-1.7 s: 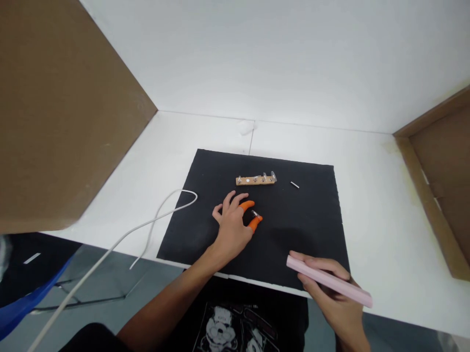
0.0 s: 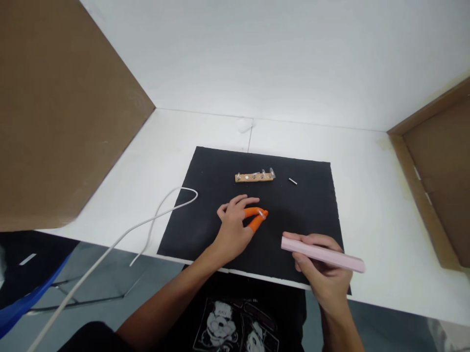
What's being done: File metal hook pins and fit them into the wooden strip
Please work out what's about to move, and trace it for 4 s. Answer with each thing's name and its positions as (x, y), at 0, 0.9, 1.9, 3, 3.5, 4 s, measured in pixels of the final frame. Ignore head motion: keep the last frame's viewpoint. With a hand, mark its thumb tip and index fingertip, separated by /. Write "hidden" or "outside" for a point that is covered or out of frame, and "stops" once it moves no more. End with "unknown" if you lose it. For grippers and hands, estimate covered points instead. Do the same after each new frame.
pink nail file: (323, 254) (322, 254) (338, 245) (381, 288) (388, 283) (327, 351)
small metal pin with clear tip: (262, 215) (263, 217) (266, 223) (280, 263) (281, 270) (277, 267)
left hand: (260, 217)/(264, 217) (258, 216)/(263, 216) (268, 224)/(275, 220) (277, 265)/(289, 272) (279, 271)/(289, 276) (274, 265)/(285, 276)
right hand: (294, 251)/(304, 245) (293, 248)/(302, 244) (301, 240)/(315, 233) (319, 279)/(336, 271) (324, 281)/(346, 273) (325, 316)/(330, 306)

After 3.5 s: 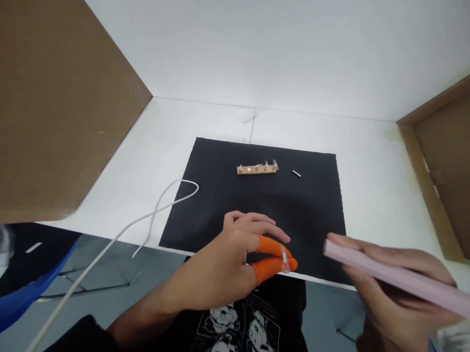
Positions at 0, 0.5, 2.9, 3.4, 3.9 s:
pink nail file: (400, 277) (333, 345) (303, 340) (354, 342) (403, 303)
right hand: (330, 273)/(355, 266) (331, 309)/(337, 299) outside/(332, 328) (343, 324)/(345, 309) (333, 291)/(343, 281)

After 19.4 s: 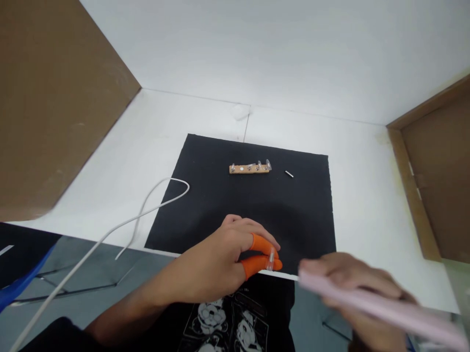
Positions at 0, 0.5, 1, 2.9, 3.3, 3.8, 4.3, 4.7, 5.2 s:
pink nail file: (382, 308) (398, 289) hidden (343, 340) (339, 346) (378, 312) (319, 262) (313, 243) (310, 237)
small metal pin with clear tip: (271, 260) (272, 261) (272, 260) (273, 260) (273, 260) (272, 256) (246, 181) (240, 166) (244, 167)
left hand: (266, 259)/(277, 272) (268, 260)/(278, 271) (267, 257)/(278, 269) (268, 260)/(280, 271) (269, 259)/(281, 270) (267, 256)/(279, 265) (244, 182)/(250, 181) (238, 168)/(243, 170) (243, 172)/(245, 169)
right hand: (322, 294)/(330, 288) (331, 286)/(345, 284) unknown

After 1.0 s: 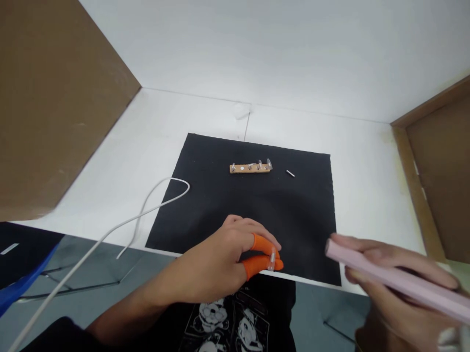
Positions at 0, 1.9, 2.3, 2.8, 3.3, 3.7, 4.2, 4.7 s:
pink nail file: hidden (344, 346) (340, 351) (381, 317) (320, 263) (314, 243) (311, 238) (308, 238)
small metal pin with clear tip: (272, 261) (273, 261) (273, 261) (272, 257) (246, 181) (240, 165) (244, 166) (247, 167)
left hand: (267, 258)/(279, 271) (268, 261)/(280, 272) (269, 260)/(281, 272) (267, 257)/(279, 267) (244, 182)/(250, 180) (238, 167)/(243, 169) (243, 171)/(245, 169) (246, 172)/(245, 167)

